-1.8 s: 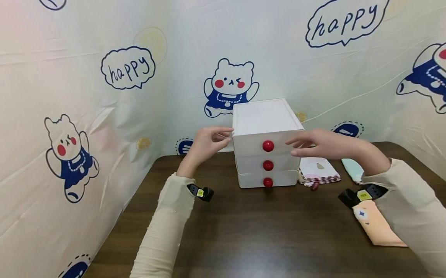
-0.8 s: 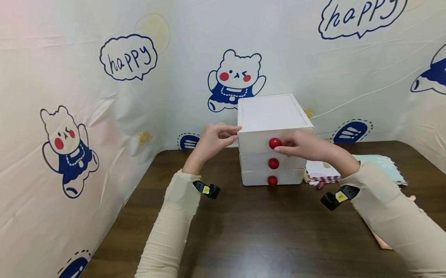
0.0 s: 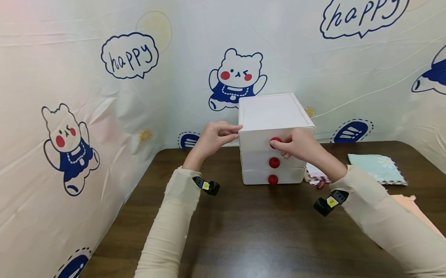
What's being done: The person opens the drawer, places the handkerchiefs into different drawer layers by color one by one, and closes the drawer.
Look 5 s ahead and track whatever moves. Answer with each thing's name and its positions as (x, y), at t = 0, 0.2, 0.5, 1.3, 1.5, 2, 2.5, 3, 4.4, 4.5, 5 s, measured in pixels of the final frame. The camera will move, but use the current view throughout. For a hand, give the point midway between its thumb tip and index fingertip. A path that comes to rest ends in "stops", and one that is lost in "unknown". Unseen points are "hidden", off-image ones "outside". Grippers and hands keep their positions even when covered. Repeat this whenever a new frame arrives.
white top drawer with red knob: (275, 141) (275, 142) (276, 143) (279, 151) (280, 154) (281, 158) (283, 161) (285, 165) stops
right hand: (270, 149) (270, 150) (271, 151) (273, 163) (275, 166) (279, 173) (279, 179) (282, 187) (292, 194) (296, 193) (319, 191)

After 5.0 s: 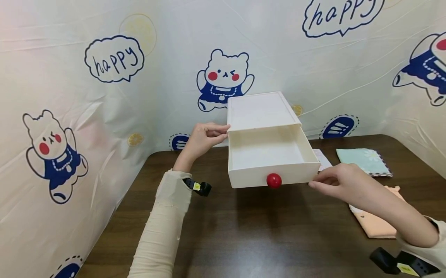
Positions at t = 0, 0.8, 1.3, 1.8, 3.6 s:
right hand: (305, 186) (336, 183) (355, 184) (369, 187) unknown

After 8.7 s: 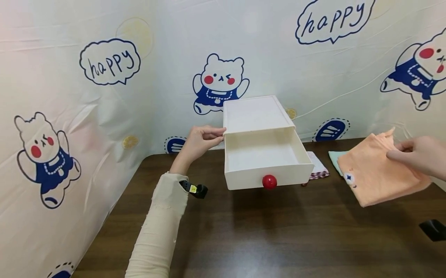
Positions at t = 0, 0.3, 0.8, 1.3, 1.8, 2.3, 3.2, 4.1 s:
orange handkerchief: (380, 171) (375, 162) (364, 145) (357, 130) (353, 119) (336, 110) (298, 113) (265, 131)
right hand: (387, 157) (381, 148) (371, 132) (362, 112) (361, 100) (345, 91) (304, 95) (268, 116)

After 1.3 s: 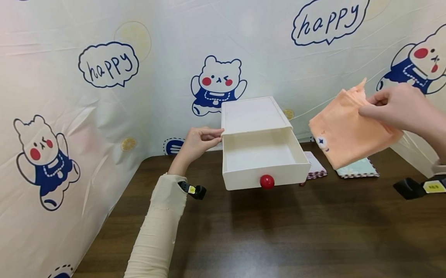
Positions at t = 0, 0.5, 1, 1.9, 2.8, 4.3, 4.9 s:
orange handkerchief: (353, 129) (348, 119) (331, 110) (294, 113) (261, 131) (259, 151) (261, 151)
right hand: (357, 111) (356, 100) (340, 91) (300, 95) (264, 116) (265, 151) (272, 149)

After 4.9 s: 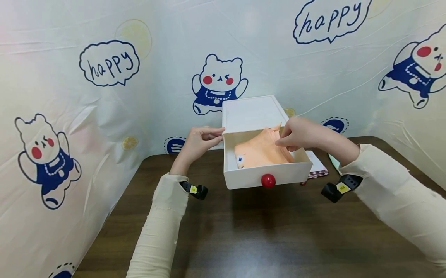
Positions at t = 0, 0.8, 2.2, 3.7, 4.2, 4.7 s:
right hand: (273, 148) (274, 146) (287, 143) (308, 172) (292, 185) (275, 193)

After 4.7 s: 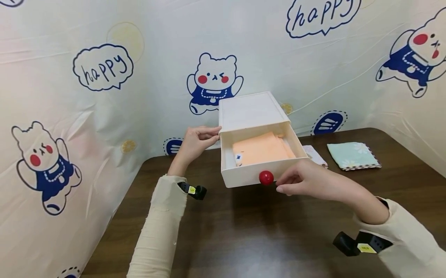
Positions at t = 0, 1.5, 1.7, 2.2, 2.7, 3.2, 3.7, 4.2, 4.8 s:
white top drawer with red knob: (264, 167) (260, 156) (259, 154) (257, 148) (256, 143) (255, 140) stops
right hand: (271, 190) (260, 174) (259, 170) (256, 161) (252, 155) (252, 150) (251, 148) (253, 154) (254, 161)

